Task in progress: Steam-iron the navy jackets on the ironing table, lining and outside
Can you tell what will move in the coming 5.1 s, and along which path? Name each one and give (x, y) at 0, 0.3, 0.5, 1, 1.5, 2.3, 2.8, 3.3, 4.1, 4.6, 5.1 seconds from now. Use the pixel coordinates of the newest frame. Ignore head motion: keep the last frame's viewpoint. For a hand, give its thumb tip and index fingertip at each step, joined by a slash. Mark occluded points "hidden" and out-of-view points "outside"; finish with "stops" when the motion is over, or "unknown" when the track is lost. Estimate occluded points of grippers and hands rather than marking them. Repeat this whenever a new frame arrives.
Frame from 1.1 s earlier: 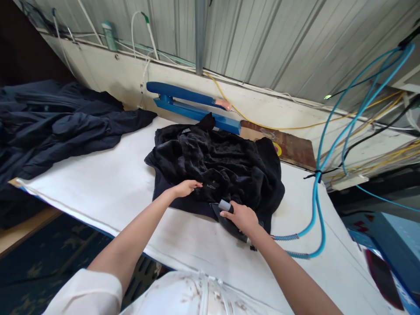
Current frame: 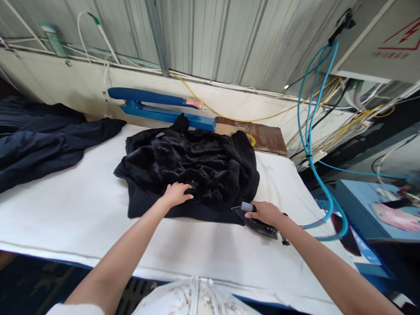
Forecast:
steam iron with blue hoses: (259, 221) (253, 224) (251, 225) (259, 226) (263, 227) (275, 205) (276, 204) (288, 208) (256, 222) (250, 222) (195, 227)
navy jacket with black plush lining: (190, 171) (192, 172) (192, 171) (191, 173) (191, 172) (194, 174) stops
left hand: (191, 196)/(191, 187) (206, 200)/(205, 195) (202, 201)/(203, 199) (205, 201)/(202, 199) (198, 214)/(199, 209) (223, 219)/(228, 205) (225, 223)/(224, 203) (220, 215)/(222, 200) (201, 203)/(206, 199) (146, 202)/(138, 193) (138, 189)/(138, 192)
right hand: (246, 214)/(251, 208) (239, 218)/(245, 212) (236, 215)/(244, 211) (243, 213)/(251, 210) (250, 217)/(255, 214) (249, 214)/(251, 218) (271, 198)/(274, 189) (278, 197)/(286, 202) (242, 214)/(253, 214) (241, 215)/(247, 211) (181, 220)/(194, 216)

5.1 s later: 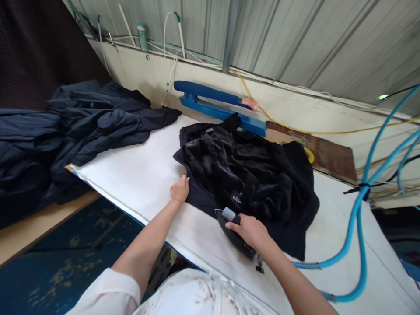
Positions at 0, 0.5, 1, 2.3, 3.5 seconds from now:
steam iron with blue hoses: (240, 234) (218, 215) (208, 207) (213, 213) (338, 258)
navy jacket with black plush lining: (246, 179) (241, 176) (238, 174) (243, 179) (240, 180)
left hand: (190, 179)/(187, 181) (190, 180)/(187, 181) (189, 177)/(185, 177) (190, 184)/(187, 182) (230, 226)/(237, 218)
right hand: (229, 223)/(238, 223) (211, 205)/(221, 205) (202, 193)/(213, 197) (204, 200)/(214, 200) (332, 230)/(342, 245)

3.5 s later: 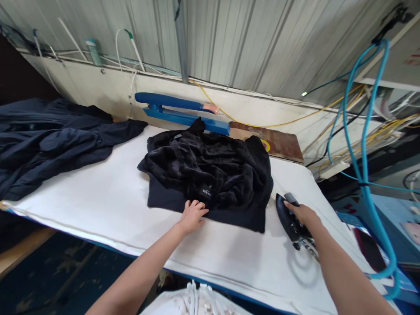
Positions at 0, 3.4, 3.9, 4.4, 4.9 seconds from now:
steam iron with blue hoses: (293, 221) (290, 204) (290, 207) (307, 222) (268, 236)
navy jacket with black plush lining: (207, 176) (204, 181) (213, 185) stops
left hand: (204, 220)/(210, 211) (213, 220)/(220, 208) (215, 224)/(221, 208) (205, 215)/(209, 204) (188, 210)/(175, 197)
right hand: (285, 200)/(294, 210) (267, 202)/(270, 204) (286, 202)/(287, 193) (300, 211)/(307, 218) (260, 229)/(264, 223)

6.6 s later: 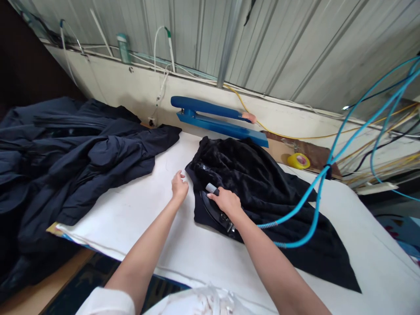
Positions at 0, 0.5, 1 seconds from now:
steam iron with blue hoses: (219, 208) (210, 218) (309, 262)
left hand: (185, 182)/(182, 171) (181, 175)/(182, 165) (240, 210)/(240, 208)
right hand: (209, 194)/(217, 194) (198, 209)/(208, 205) (299, 252)/(301, 245)

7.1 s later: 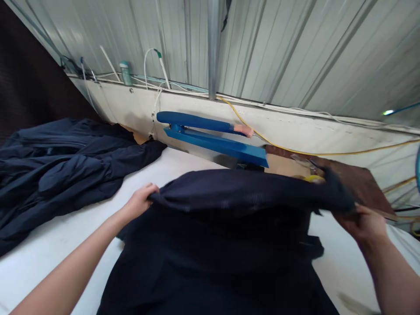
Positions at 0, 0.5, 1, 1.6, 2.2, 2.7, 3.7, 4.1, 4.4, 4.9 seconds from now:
navy jacket with black plush lining: (220, 241) (230, 257) (217, 251) (217, 265) (216, 268) (201, 267) (207, 305) (215, 295) stops
left hand: (149, 193)/(156, 185) (202, 207)/(200, 198) (186, 192)/(187, 181) (180, 239)/(181, 217) (186, 229)/(180, 216) (220, 199)/(227, 187) outside outside/(180, 288) outside/(214, 284) outside/(219, 292)
right hand: (353, 199)/(338, 190) (279, 221)/(277, 208) unknown

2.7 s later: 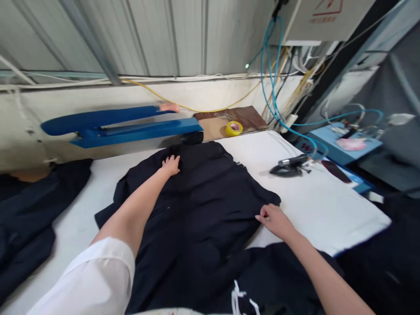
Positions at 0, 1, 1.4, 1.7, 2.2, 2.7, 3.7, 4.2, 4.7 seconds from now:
steam iron with blue hoses: (289, 166) (289, 166) (289, 166) (289, 166) (292, 171) (263, 165) (239, 214) (208, 196) (251, 204)
navy jacket with black plush lining: (194, 219) (205, 227) (210, 223) stops
left hand: (181, 168)/(182, 158) (219, 288)/(220, 272) (194, 266)/(186, 238) (212, 242)/(204, 216) (219, 250)/(210, 218) (163, 247)/(142, 228) (125, 244)/(119, 231) (135, 238)/(125, 225) (142, 226)/(132, 214)
right hand: (257, 215)/(261, 215) (285, 196)/(282, 194) (255, 208)/(253, 196) (267, 195)/(265, 188) (288, 167)/(288, 163) (253, 159)/(259, 162) (230, 225)/(231, 208) (198, 207)/(205, 193) (244, 208)/(247, 197)

